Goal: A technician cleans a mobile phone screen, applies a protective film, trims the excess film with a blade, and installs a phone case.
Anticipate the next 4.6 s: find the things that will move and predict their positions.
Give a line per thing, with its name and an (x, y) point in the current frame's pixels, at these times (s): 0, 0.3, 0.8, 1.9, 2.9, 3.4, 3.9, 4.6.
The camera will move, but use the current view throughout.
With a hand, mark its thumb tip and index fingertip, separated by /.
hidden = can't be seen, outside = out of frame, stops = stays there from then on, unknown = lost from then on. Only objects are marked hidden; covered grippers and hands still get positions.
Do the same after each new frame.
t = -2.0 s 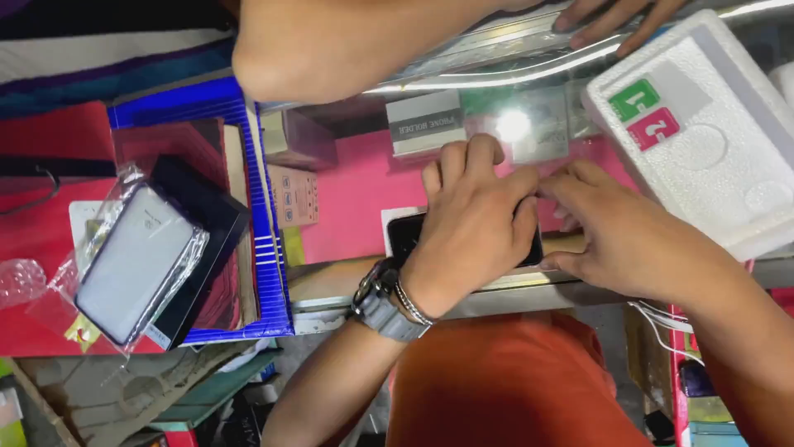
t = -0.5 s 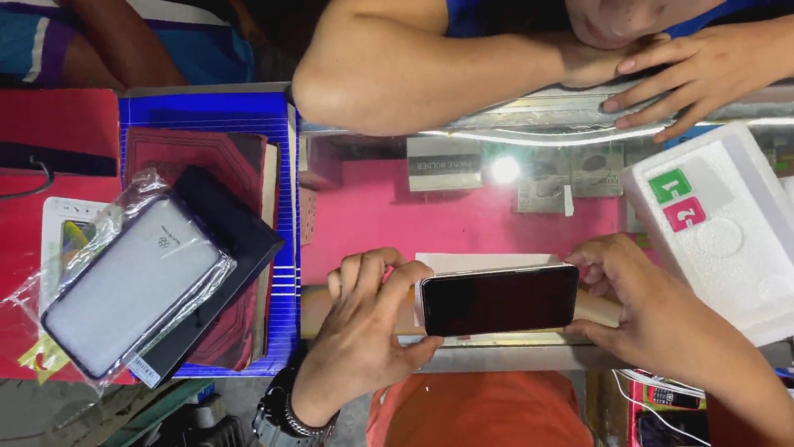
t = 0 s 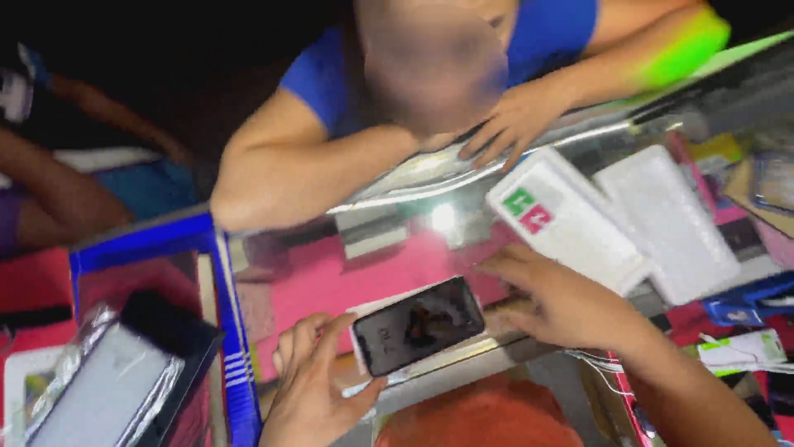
green and pink wipe packet: (527, 211) (532, 211) (557, 216) outside outside outside outside outside
thin torn packet strip: hidden hidden hidden hidden hidden hidden (269, 403) outside
left hand: (383, 385)/(355, 318) (377, 373)/(345, 316) outside/(419, 434) outside outside outside outside outside
right hand: (502, 316)/(476, 268) (540, 227)/(544, 207) (556, 231)/(562, 220) outside outside outside (270, 390)/(274, 374) (318, 428)/(334, 432)

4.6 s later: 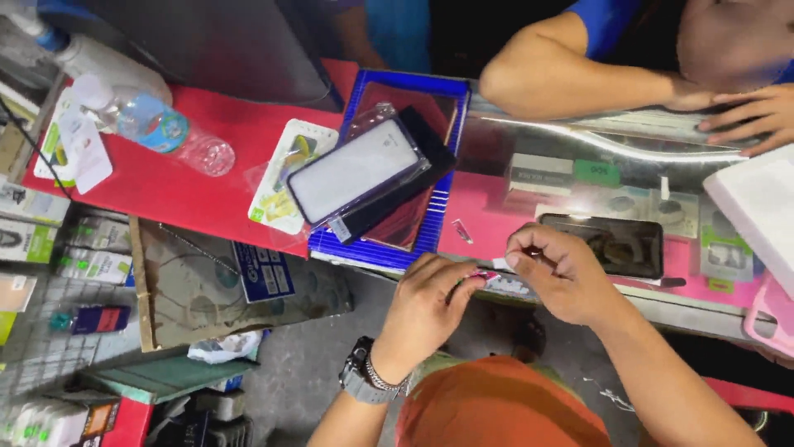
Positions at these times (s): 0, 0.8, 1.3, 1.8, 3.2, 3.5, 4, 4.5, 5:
green and pink wipe packet: (481, 274) (459, 226) stops
small white folded wipe: (502, 263) (671, 278) (653, 274) (630, 269) (646, 273) (653, 270) (658, 241) (668, 256) (673, 272)
left hand: (481, 284)/(477, 268) (541, 265)/(559, 206) (541, 260)/(556, 208) (538, 259)/(556, 207) (555, 266)/(555, 209) (554, 266)/(554, 210) (553, 263)/(557, 208) (557, 268)/(555, 208) (558, 269)/(554, 210)
right hand: (508, 254)/(512, 267) (683, 279)/(676, 269) (661, 278)/(660, 276) (638, 271)/(641, 275) (654, 276)/(653, 280) (658, 268)/(670, 246) (661, 238)/(663, 243) (673, 257)/(714, 271) (681, 269)/(704, 287)

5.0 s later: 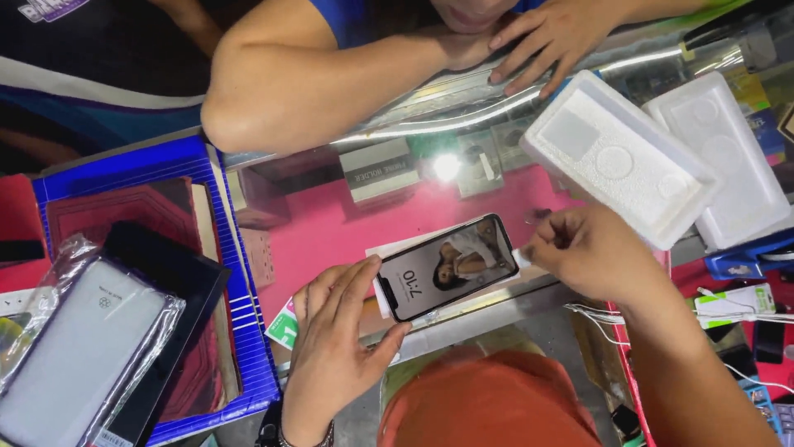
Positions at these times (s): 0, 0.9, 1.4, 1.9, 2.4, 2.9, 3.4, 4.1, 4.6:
black smartphone: (445, 267) (446, 267) (445, 268) (440, 268) (437, 271) (441, 269) (440, 270) (427, 282) (434, 280)
small white folded wipe: (521, 258) (503, 232) (497, 219) (476, 227) (446, 239) (498, 219) (456, 235) (393, 261) (418, 252)
right hand: (527, 249)/(552, 267) (515, 227)/(549, 230) (502, 211)/(519, 220) (476, 218)/(483, 223) (451, 230)/(452, 235) (500, 211)/(507, 217) (459, 225)/(462, 230) (393, 252)/(404, 258) (420, 245)/(429, 248)

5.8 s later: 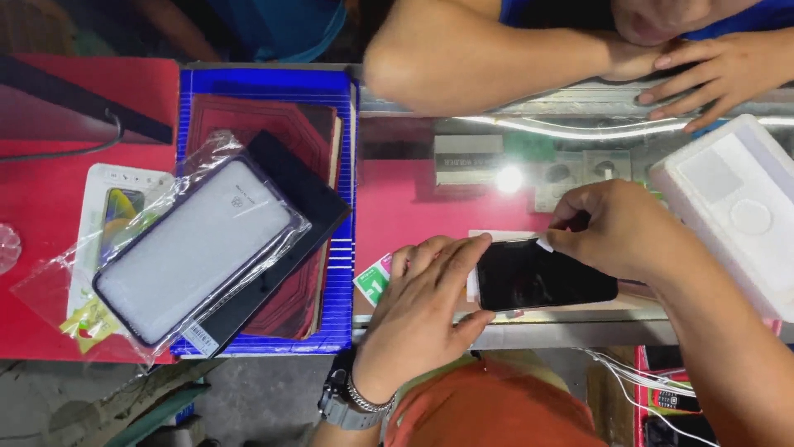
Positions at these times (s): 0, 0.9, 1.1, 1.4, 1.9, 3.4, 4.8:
black smartphone: (546, 273) (541, 277) (535, 288) (544, 279) (554, 278) (553, 277) (545, 273)
small white folded wipe: (545, 243) (526, 246) (492, 249) (538, 247) (595, 243) (582, 242) (568, 266)
right hand: (553, 238)/(555, 243) (533, 240)/(539, 244) (502, 242)/(506, 245) (540, 242)/(542, 241) (602, 238)/(602, 241) (590, 237)/(596, 243) (573, 265)/(576, 270)

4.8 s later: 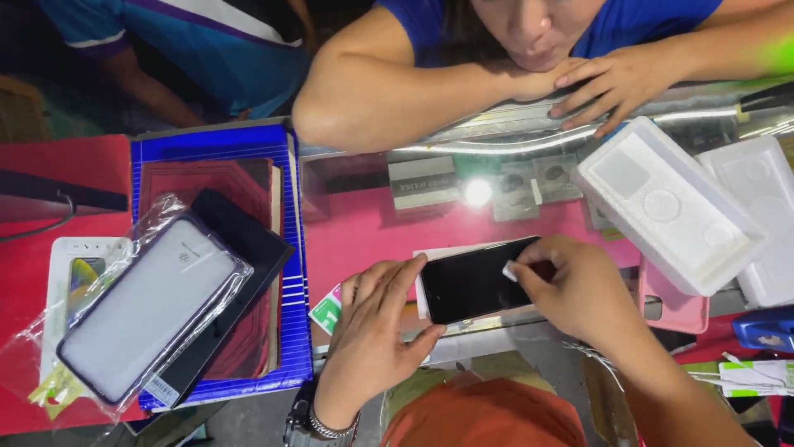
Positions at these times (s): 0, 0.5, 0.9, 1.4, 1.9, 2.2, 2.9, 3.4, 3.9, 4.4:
black smartphone: (481, 281) (489, 281) (486, 285) (486, 280) (491, 287) (497, 297) (487, 276) (478, 278) (487, 275) (478, 274)
small white folded wipe: (510, 271) (542, 250) (512, 248) (548, 258) (552, 269) (562, 282) (541, 257) (464, 255) (437, 310) (478, 295)
left hand: (442, 327)/(422, 258) (445, 328)/(423, 258) (444, 329)/(423, 259) (446, 328)/(424, 258) (446, 335)/(441, 286) (421, 334)/(454, 332) (438, 327)/(423, 260) (432, 330)/(417, 259) (433, 330)/(417, 258) (428, 336)/(417, 260)
right hand: (514, 269)/(518, 274) (545, 246)/(557, 260) (517, 240)/(522, 244) (554, 254)/(565, 267) (558, 268)/(557, 251) (569, 285)/(571, 261) (546, 254)/(546, 246) (466, 251)/(469, 241) (444, 306)/(440, 311) (485, 300)/(486, 293)

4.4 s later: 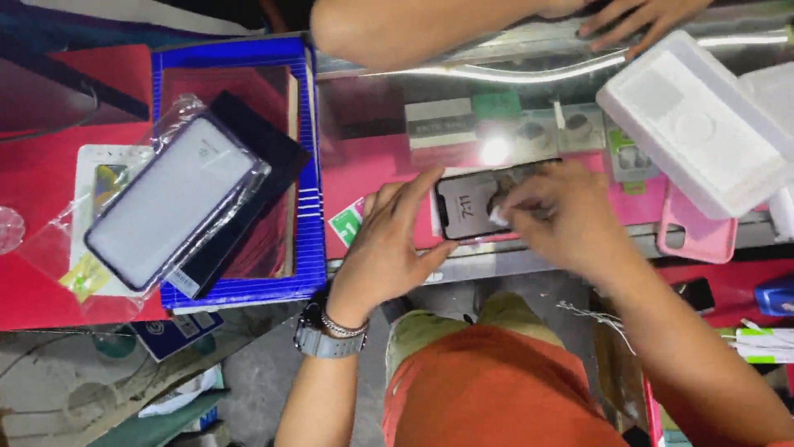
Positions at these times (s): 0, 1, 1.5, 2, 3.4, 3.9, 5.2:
small white folded wipe: (499, 216) (566, 206) (553, 215) (484, 232) (453, 184) (471, 214) (580, 169)
left hand: (446, 253)/(439, 169) (452, 254)/(446, 183) (443, 253)/(447, 185) (425, 251)/(440, 183) (420, 249)/(433, 177) (429, 245)/(435, 185) (439, 251)/(453, 186)
right hand: (506, 221)/(506, 213) (572, 203)/(574, 208) (560, 213)/(562, 216) (492, 230)/(492, 233) (456, 178)/(462, 182) (474, 209)/(487, 216) (584, 170)/(586, 159)

